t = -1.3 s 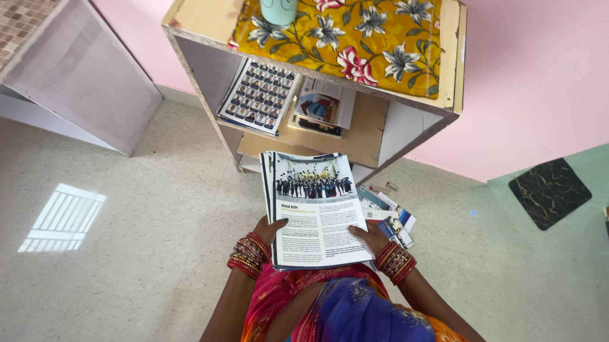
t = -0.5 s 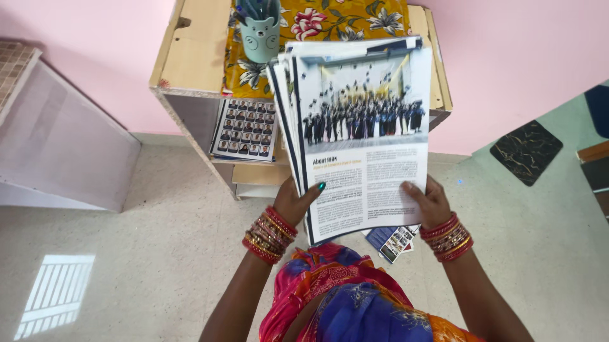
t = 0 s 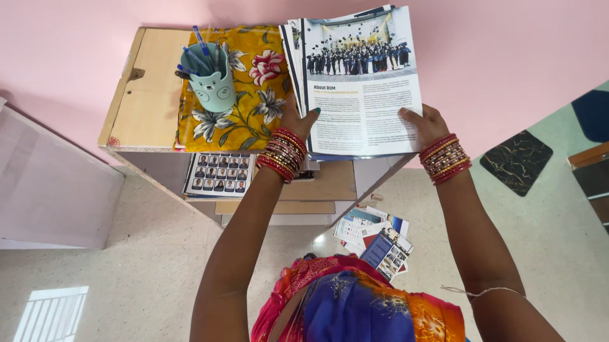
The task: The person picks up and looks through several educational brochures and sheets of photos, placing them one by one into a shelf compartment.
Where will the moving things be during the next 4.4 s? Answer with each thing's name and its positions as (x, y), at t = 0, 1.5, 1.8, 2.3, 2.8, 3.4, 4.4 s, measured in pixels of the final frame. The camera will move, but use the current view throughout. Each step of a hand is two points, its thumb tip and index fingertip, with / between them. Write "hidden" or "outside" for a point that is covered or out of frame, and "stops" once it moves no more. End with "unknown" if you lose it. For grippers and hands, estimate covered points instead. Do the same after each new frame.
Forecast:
About RIIM graduation photo brochure: (362, 85) (376, 82) (391, 77) (378, 82) (383, 78) (363, 74) (235, 214)
stack of assorted brochures: (350, 85) (318, 77) (310, 75) stops
left hand: (316, 112)/(306, 95) (324, 121)/(315, 103) (324, 116)/(316, 104) (324, 122)/(320, 120) (321, 119)/(313, 120) (306, 139)/(300, 126) (233, 248)/(231, 249)
right hand: (404, 112)/(398, 109) (416, 115)/(419, 118) (429, 120)/(427, 119) (415, 125)/(412, 122) (412, 132)/(413, 127) (397, 127)/(400, 119) (278, 213)/(278, 211)

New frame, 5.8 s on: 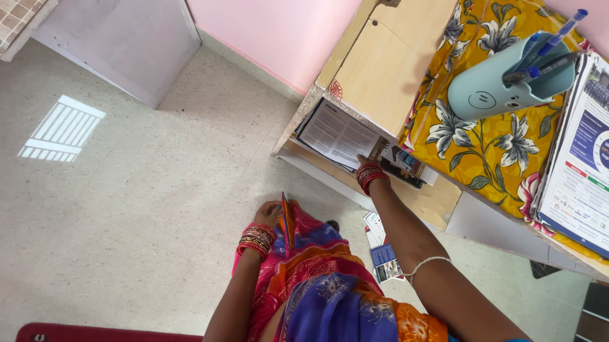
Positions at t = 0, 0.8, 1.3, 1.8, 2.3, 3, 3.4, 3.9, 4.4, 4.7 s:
MBA brochure with blue circle diagram: (588, 152) (588, 152) (588, 152) (603, 163) outside outside outside (345, 220) (366, 182) (359, 158)
left hand: (279, 207)/(281, 204) (298, 203)/(301, 199) (466, 236)/(484, 224) (528, 227)/(538, 197) (538, 212)/(541, 181) (563, 206)/(546, 179) (529, 211)/(525, 201) (323, 232)/(316, 234) (336, 204)/(332, 201) (331, 174)/(325, 169)
right hand: (356, 151)/(360, 154) (348, 174)/(352, 164) outside outside outside outside outside (412, 226)/(409, 221) (403, 199)/(399, 197) (387, 179)/(383, 178)

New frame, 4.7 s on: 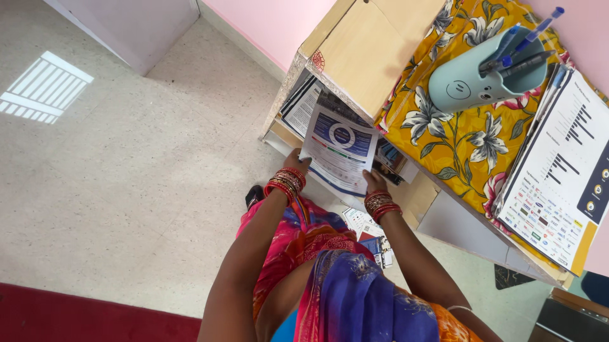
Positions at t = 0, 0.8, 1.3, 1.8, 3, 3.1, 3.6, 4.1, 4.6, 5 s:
MBA brochure with blue circle diagram: (339, 145) (327, 127) (328, 129) (322, 128) (304, 120) stops
brochure with bar charts and logos: (563, 169) (563, 169) (563, 169) (563, 169) (563, 169) (575, 176) (588, 182) (601, 203) outside outside
left hand: (310, 158)/(305, 152) (295, 137)/(294, 137) (299, 132)/(300, 131) (301, 139)/(298, 138) (496, 228)/(510, 201) (496, 223)/(510, 200) (494, 220)/(505, 197) (495, 228)/(505, 209) (512, 231)/(527, 206) (526, 220)/(526, 193)
right hand: (364, 170)/(361, 169) (340, 157)/(338, 163) (341, 154)/(340, 157) (342, 148)/(346, 149) (574, 235)/(586, 240) (580, 235)/(587, 240) (590, 235)/(604, 238) (600, 256)/(592, 255) (607, 260)/outside outside/(606, 258)

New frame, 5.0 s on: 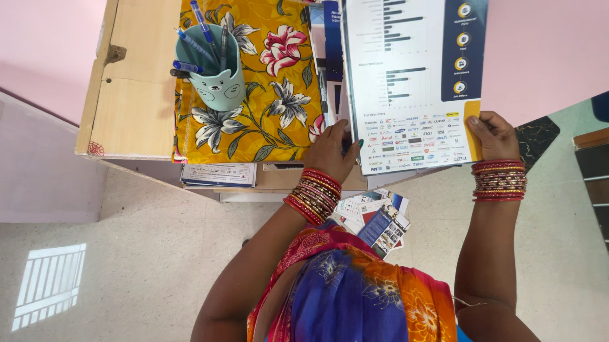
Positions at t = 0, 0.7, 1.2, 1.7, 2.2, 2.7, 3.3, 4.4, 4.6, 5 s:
brochure with bar charts and logos: (416, 78) (400, 90) (479, 81) (386, 208) (240, 201) (242, 178) (229, 175) (236, 174) (235, 174) (226, 173)
left hand: (358, 143)/(344, 122) (353, 136)/(352, 138) (384, 148)/(381, 138) (320, 196)/(324, 184) (242, 242)/(239, 241) (221, 196)/(219, 192) (208, 195)/(205, 191) (208, 179)/(208, 189) (210, 180)/(209, 188) (216, 187)/(214, 185)
right hand: (471, 118)/(468, 118) (459, 122)/(460, 118) (485, 137)/(486, 128) (434, 189)/(435, 175) (281, 208)/(281, 203) (271, 185)/(272, 182) (258, 188)/(262, 191) (261, 179)/(263, 183) (258, 179)/(262, 179) (247, 210)/(249, 203)

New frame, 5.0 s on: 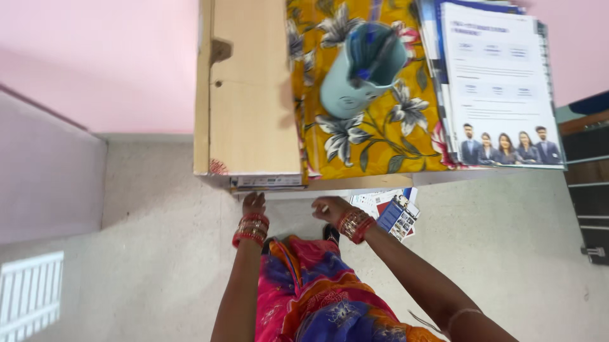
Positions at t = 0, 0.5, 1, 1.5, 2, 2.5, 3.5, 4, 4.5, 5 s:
white PGDM flyer: (501, 87) (501, 87) (514, 85) (466, 128) (445, 138) (446, 136) (420, 88) (460, 71) (480, 95) (480, 95)
RIIM's Scholarship portrait sheet: hidden hidden hidden (525, 69) (511, 81) outside (521, 117) (562, 109) (329, 235) (313, 190)
left hand: (264, 191)/(259, 189) (319, 214)/(319, 206) (462, 193)/(462, 180) (453, 154)/(440, 141) (425, 165)/(414, 155) (423, 162)/(415, 157) (456, 137)/(450, 123) (468, 136)/(444, 103) (312, 234)/(308, 227) (296, 216)/(290, 208)
right hand: (313, 216)/(312, 209) (526, 122)/(559, 104) (568, 110)/(570, 113) (551, 123)/(539, 127) (531, 108)/(543, 103) outside (556, 138)/(548, 130) outside/(607, 135) (405, 230)/(398, 223) (341, 187)/(341, 184)

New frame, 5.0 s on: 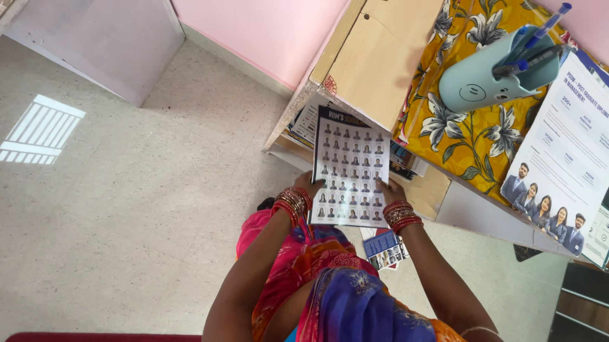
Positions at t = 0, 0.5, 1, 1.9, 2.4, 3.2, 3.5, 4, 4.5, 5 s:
white PGDM flyer: (563, 157) (563, 157) (563, 157) (563, 157) (563, 157) (563, 157) (577, 149) (593, 178) (570, 222) (367, 190)
RIIM's Scholarship portrait sheet: (351, 169) (324, 154) (329, 142) (324, 152) (330, 139) stops
left hand: (323, 183)/(320, 174) (292, 159)/(285, 153) (305, 141)/(302, 144) (303, 133)/(295, 132) (328, 166)/(323, 159) (499, 211)/(517, 194) (494, 188)/(504, 181) (532, 205)/(540, 196) (482, 228)/(487, 191) (338, 204)/(338, 194)
right hand: (376, 180)/(376, 179) (344, 179)/(344, 183) (350, 152)/(352, 154) (348, 168)/(350, 166) (596, 215)/(605, 205) (540, 217)/(584, 196) (534, 228)/(574, 203) outside (568, 278)/(575, 268) (423, 207)/(422, 203)

